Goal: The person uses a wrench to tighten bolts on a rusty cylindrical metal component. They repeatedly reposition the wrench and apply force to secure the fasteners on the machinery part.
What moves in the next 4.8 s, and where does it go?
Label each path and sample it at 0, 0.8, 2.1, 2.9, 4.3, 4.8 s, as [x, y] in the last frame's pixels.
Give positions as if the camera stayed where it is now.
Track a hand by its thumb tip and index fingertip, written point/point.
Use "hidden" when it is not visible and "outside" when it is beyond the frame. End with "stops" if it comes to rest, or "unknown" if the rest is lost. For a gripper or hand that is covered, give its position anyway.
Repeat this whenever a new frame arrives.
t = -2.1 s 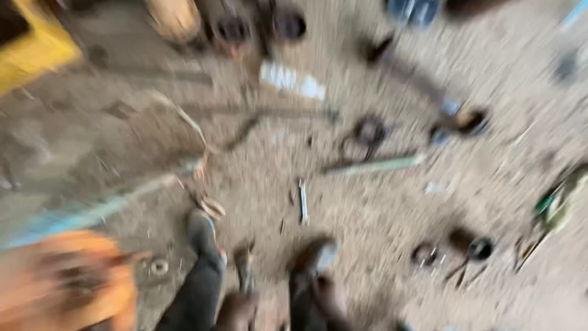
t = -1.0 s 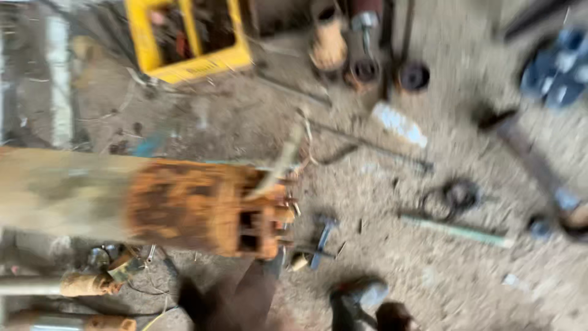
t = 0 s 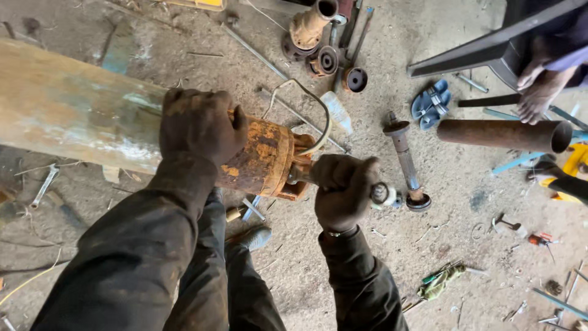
steel combination wrench: [342, 182] hidden [353, 190] [288, 233] [300, 251] [345, 178]
left hand: [241, 110]/[228, 115] [286, 181]/[290, 163] [217, 105]/[200, 107] [209, 102]/[195, 110] stops
right hand: [382, 159]/[348, 184] [345, 290]/[329, 300] [340, 160]/[325, 194] [264, 227]/[277, 220] [288, 231]/[288, 229] [324, 163]/[318, 188]

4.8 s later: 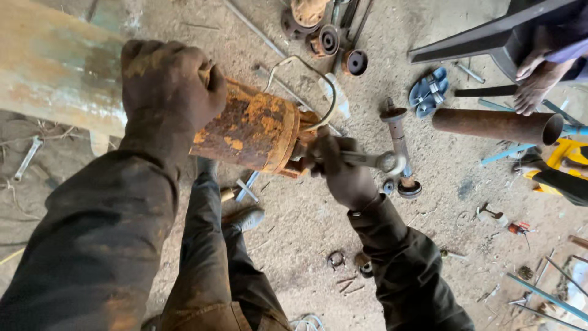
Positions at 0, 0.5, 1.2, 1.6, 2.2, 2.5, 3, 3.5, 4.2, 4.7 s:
steel combination wrench: [349, 157] [308, 252] [294, 214] [349, 172] [306, 223] [351, 171] [268, 232] [349, 197] [287, 220] [317, 241]
right hand: [329, 140]/[321, 167] [309, 223]/[306, 221] [278, 204]/[287, 204] [326, 147]/[322, 176] [290, 205]/[293, 208] [331, 150]/[326, 178] [248, 221]/[256, 222] [344, 167]/[318, 178] [278, 207]/[279, 203] [321, 212]/[302, 225]

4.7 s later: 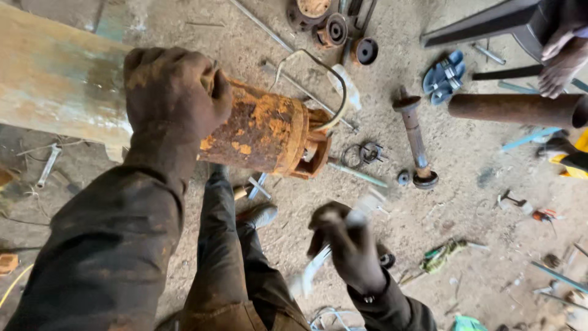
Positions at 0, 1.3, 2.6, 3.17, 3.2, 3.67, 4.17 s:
steel combination wrench: [333, 239] [347, 216] [342, 212] [362, 187] [366, 183] [372, 170] [337, 219]
left hand: [214, 76]/[202, 80] [228, 83]/[213, 83] [227, 86]/[215, 82] [226, 89]/[214, 84] [226, 89]/[213, 85] [225, 85]/[214, 82] [225, 81]/[213, 78]
right hand: [335, 210]/[317, 223] [325, 189]/[330, 205] [320, 191]/[318, 199] [329, 181]/[329, 195] [331, 180]/[331, 194] [325, 183]/[323, 191] [310, 186]/[308, 194]

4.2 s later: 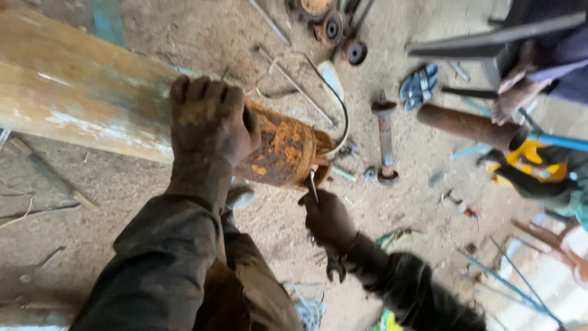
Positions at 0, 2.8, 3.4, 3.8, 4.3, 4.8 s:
steel combination wrench: [323, 225] hidden [321, 241] [296, 203] [286, 201] [303, 204]
left hand: [246, 104]/[235, 100] [288, 182]/[338, 159] [219, 164]/[250, 98] [225, 170]/[246, 101] [225, 166]/[248, 98] [229, 168]/[252, 100]
right hand: [304, 195]/[299, 200] outside [312, 257]/[312, 248] [284, 215]/[285, 211] [265, 220]/[273, 215] [288, 218]/[289, 209]

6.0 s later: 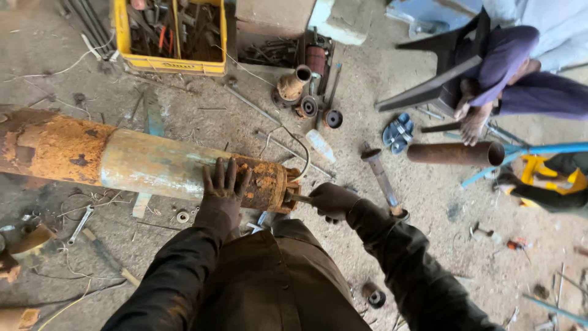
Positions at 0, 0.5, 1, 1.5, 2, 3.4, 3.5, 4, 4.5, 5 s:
steel combination wrench: [317, 202] [311, 222] [292, 233] [314, 233] [319, 204] [325, 211] [326, 208] [317, 220] [318, 241] [323, 204]
left hand: [240, 213]/[249, 166] [246, 214]/[261, 166] [246, 221]/[261, 168] [247, 217]/[262, 164] [245, 210]/[262, 162] [246, 209]/[263, 162] [245, 209]/[263, 162] [247, 210]/[263, 163] [251, 202]/[266, 161] [245, 211]/[263, 161]
right hand: [311, 203]/[310, 208] [312, 222]/[309, 222] [289, 249]/[298, 230] [321, 240]/[316, 228] [318, 201]/[308, 202] [332, 214]/[323, 211] [329, 207]/[322, 209] [314, 218]/[312, 222] [322, 255]/[321, 241] [322, 202]/[320, 208]

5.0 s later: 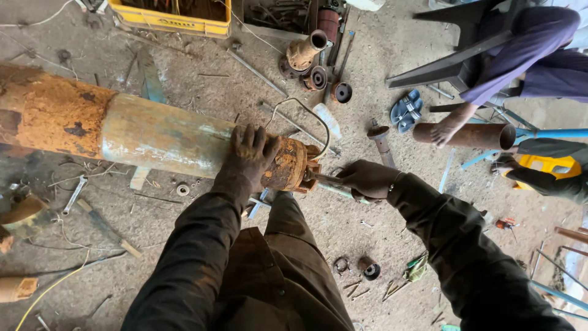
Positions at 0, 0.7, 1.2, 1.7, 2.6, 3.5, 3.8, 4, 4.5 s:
steel combination wrench: [342, 184] [337, 194] [323, 206] [329, 220] [338, 190] [337, 211] [343, 187] [341, 178] [315, 213]
right hand: [341, 182]/[337, 188] [337, 194]/[333, 197] [323, 209]/[322, 211] [335, 227]/[329, 218] [335, 187]/[331, 197] [340, 216]/[334, 206] [344, 182]/[335, 185] [342, 177]/[336, 186] [319, 219]/[319, 211]

